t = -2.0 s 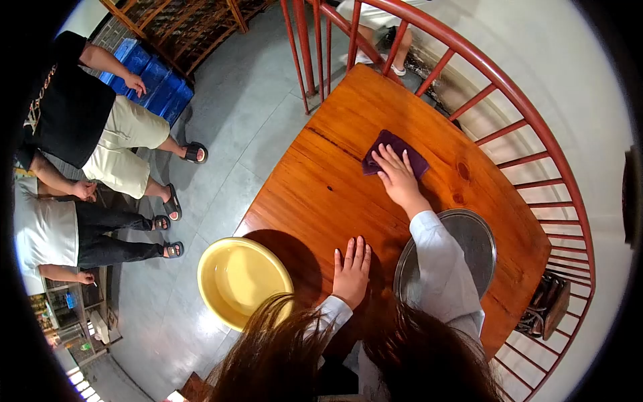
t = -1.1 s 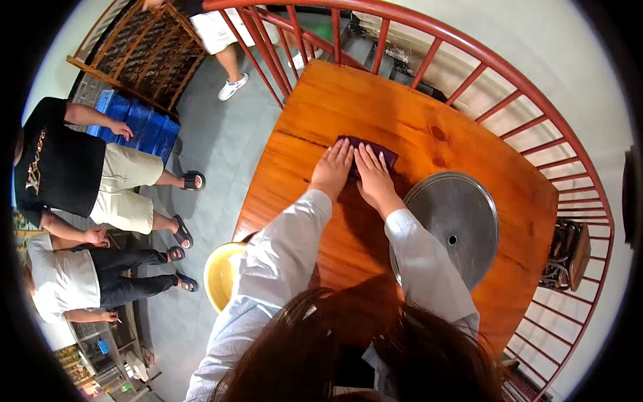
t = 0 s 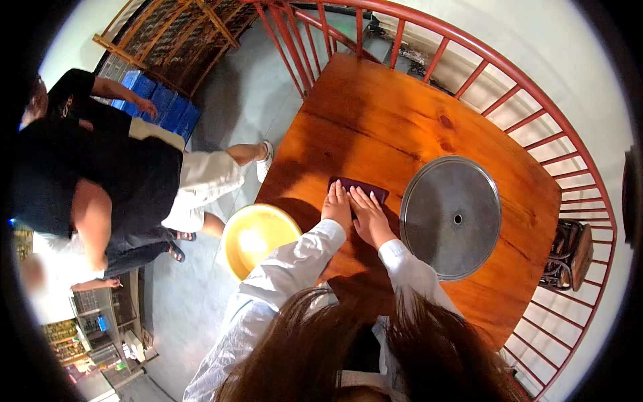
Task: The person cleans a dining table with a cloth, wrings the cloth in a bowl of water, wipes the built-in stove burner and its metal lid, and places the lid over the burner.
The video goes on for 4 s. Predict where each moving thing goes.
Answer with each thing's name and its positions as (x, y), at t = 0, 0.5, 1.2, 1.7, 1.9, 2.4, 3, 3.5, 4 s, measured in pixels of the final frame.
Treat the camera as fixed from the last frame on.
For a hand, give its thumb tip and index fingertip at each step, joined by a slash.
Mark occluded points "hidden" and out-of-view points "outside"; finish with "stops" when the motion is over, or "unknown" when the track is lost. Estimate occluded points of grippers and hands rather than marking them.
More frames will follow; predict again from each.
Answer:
purple cloth: (358, 195) (351, 224) (355, 220) stops
yellow plastic bowl: (261, 242) (261, 242) (263, 248) (270, 237) (264, 237) (336, 286) (433, 315) (438, 307) (439, 307)
left hand: (343, 211)/(343, 190) (339, 261)/(338, 239) (253, 277)/(251, 266) (250, 265)/(252, 253) (240, 264)/(243, 249) (280, 290)/(288, 276) (302, 287)/(306, 290) (308, 293)/(312, 296) (318, 288)/(315, 271)
right hand: (356, 217)/(351, 193) (347, 252)/(342, 228) (284, 283)/(300, 273) (285, 269)/(289, 258) (277, 275)/(283, 262) (335, 319)/(342, 308) (411, 339)/(415, 330) (417, 330)/(420, 323) (377, 334)/(379, 326)

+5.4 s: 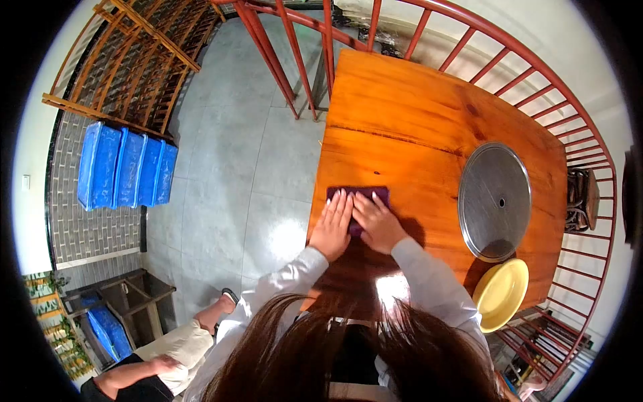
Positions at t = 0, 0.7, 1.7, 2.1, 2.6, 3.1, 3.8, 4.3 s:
purple cloth: (359, 205) (347, 148) (374, 146) (378, 131) (356, 197) (334, 290) (335, 297) (440, 284)
left hand: (348, 234)/(350, 198) (333, 175)/(336, 140) (363, 169)/(368, 135) (364, 153)/(370, 122) (338, 228)/(345, 194) (317, 314)/(321, 290) (309, 287)/(305, 270) (329, 281)/(328, 261)
right hand: (363, 232)/(354, 205) (352, 171)/(342, 149) (382, 168)/(370, 143) (379, 154)/(371, 129) (357, 226)/(347, 202) (332, 316)/(325, 299) (321, 315)/(313, 302) (431, 290)/(450, 277)

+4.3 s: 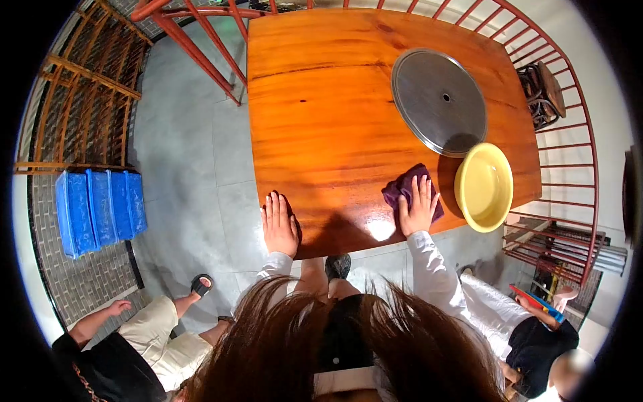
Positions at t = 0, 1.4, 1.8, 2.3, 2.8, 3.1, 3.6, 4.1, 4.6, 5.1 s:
purple cloth: (412, 192) (390, 211) (322, 227) (397, 185) (304, 224) (299, 214) (271, 108) (271, 103) (283, 193) (300, 243)
left hand: (290, 217)/(281, 196) (289, 218)/(280, 198) (289, 217)/(278, 198) (288, 218)/(278, 198) (297, 265)/(300, 235) (297, 246)/(291, 219) (263, 131)/(263, 105) (263, 126)/(263, 104) (277, 219)/(274, 195) (295, 268)/(292, 246)
right hand: (402, 198)/(416, 178) (374, 213)/(384, 194) (310, 249)/(301, 229) (383, 188)/(389, 168) (318, 259)/(302, 240) (316, 241)/(296, 227) (283, 133)/(268, 117) (280, 129)/(265, 115) (294, 221)/(279, 206) (314, 270)/(298, 256)

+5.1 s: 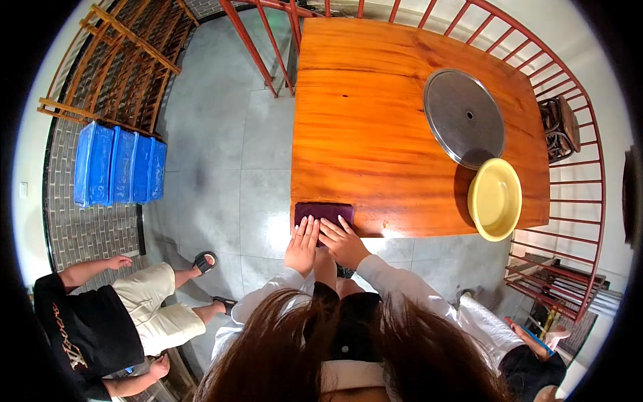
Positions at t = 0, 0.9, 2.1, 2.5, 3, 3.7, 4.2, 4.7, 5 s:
purple cloth: (323, 219) (352, 140) (358, 210) (357, 253) (349, 290) (366, 299) (364, 297) (355, 298) (348, 296)
left hand: (313, 243)/(315, 221) (346, 165)/(348, 134) (347, 231)/(352, 209) (344, 270)/(346, 251) (342, 296)/(338, 286) (359, 301)/(350, 279) (353, 295)/(349, 281) (342, 291)/(337, 282) (336, 292)/(331, 283)
right hand: (331, 247)/(319, 231) (364, 163)/(351, 144) (365, 233)/(352, 216) (361, 274)/(349, 259) (357, 295)/(350, 284) (380, 291)/(375, 286) (376, 288)/(372, 283) (364, 292)/(360, 287) (358, 288)/(355, 284)

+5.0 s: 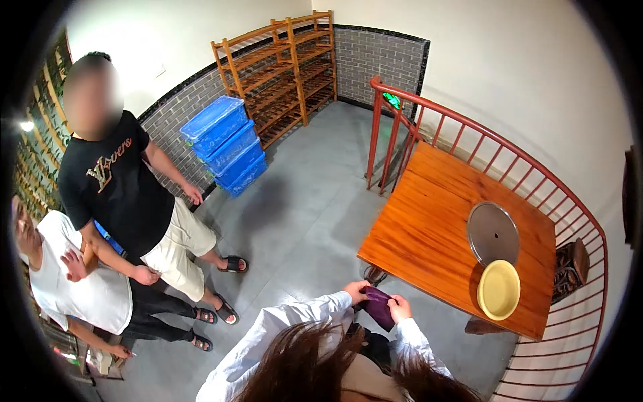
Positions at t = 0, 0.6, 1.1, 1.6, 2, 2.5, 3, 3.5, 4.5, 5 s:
purple cloth: (378, 306) (376, 303) (379, 305) (379, 305) (381, 305) (385, 305) (381, 303) (405, 248) (403, 242) (413, 199)
left hand: (372, 297)/(372, 290) (368, 289)/(367, 285) (374, 289)/(373, 288) (374, 290)/(374, 288) (372, 297)/(375, 287) (380, 304)/(379, 295) (373, 305)/(377, 299) (396, 249)/(401, 245) (392, 258)/(399, 240) (408, 212)/(411, 196)
right hand: (389, 300)/(387, 298) (387, 296)/(386, 296) (379, 303)/(386, 303) (386, 298)/(385, 302) (388, 299)/(387, 301) (386, 301)/(388, 303) (382, 308)/(384, 307) (411, 257)/(408, 246) (396, 254)/(403, 240) (411, 211)/(414, 197)

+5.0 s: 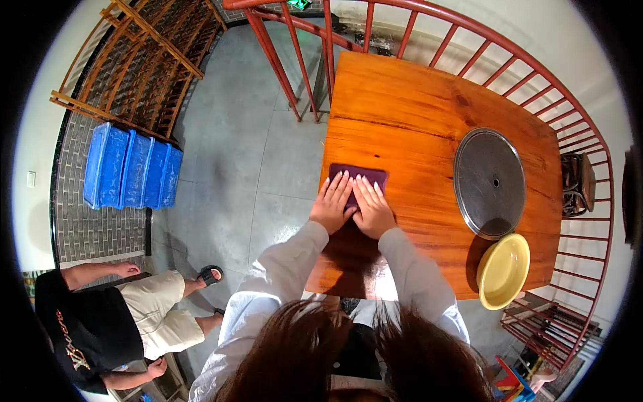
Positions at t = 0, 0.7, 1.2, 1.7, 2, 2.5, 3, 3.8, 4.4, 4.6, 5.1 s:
purple cloth: (357, 185) (353, 175) (347, 261) (355, 243) (365, 186) (370, 144) (366, 184) (360, 274) (373, 292) (382, 305) (449, 310)
left hand: (355, 209)/(351, 180) (351, 203)/(348, 173) (343, 292)/(340, 263) (351, 268)/(350, 241) (365, 212)/(361, 181) (368, 168)/(365, 140) (365, 214)/(362, 183) (344, 256)/(331, 245) (367, 300)/(365, 292) (381, 317)/(384, 308) (435, 301)/(435, 285)
right hand: (358, 210)/(357, 184) (357, 203)/(353, 177) (348, 292)/(346, 268) (360, 270)/(356, 246) (371, 213)/(367, 187) (371, 173)/(369, 143) (374, 207)/(368, 187) (364, 299)/(363, 280) (384, 292)/(400, 276) (387, 305)/(395, 289) (478, 308)/(475, 303)

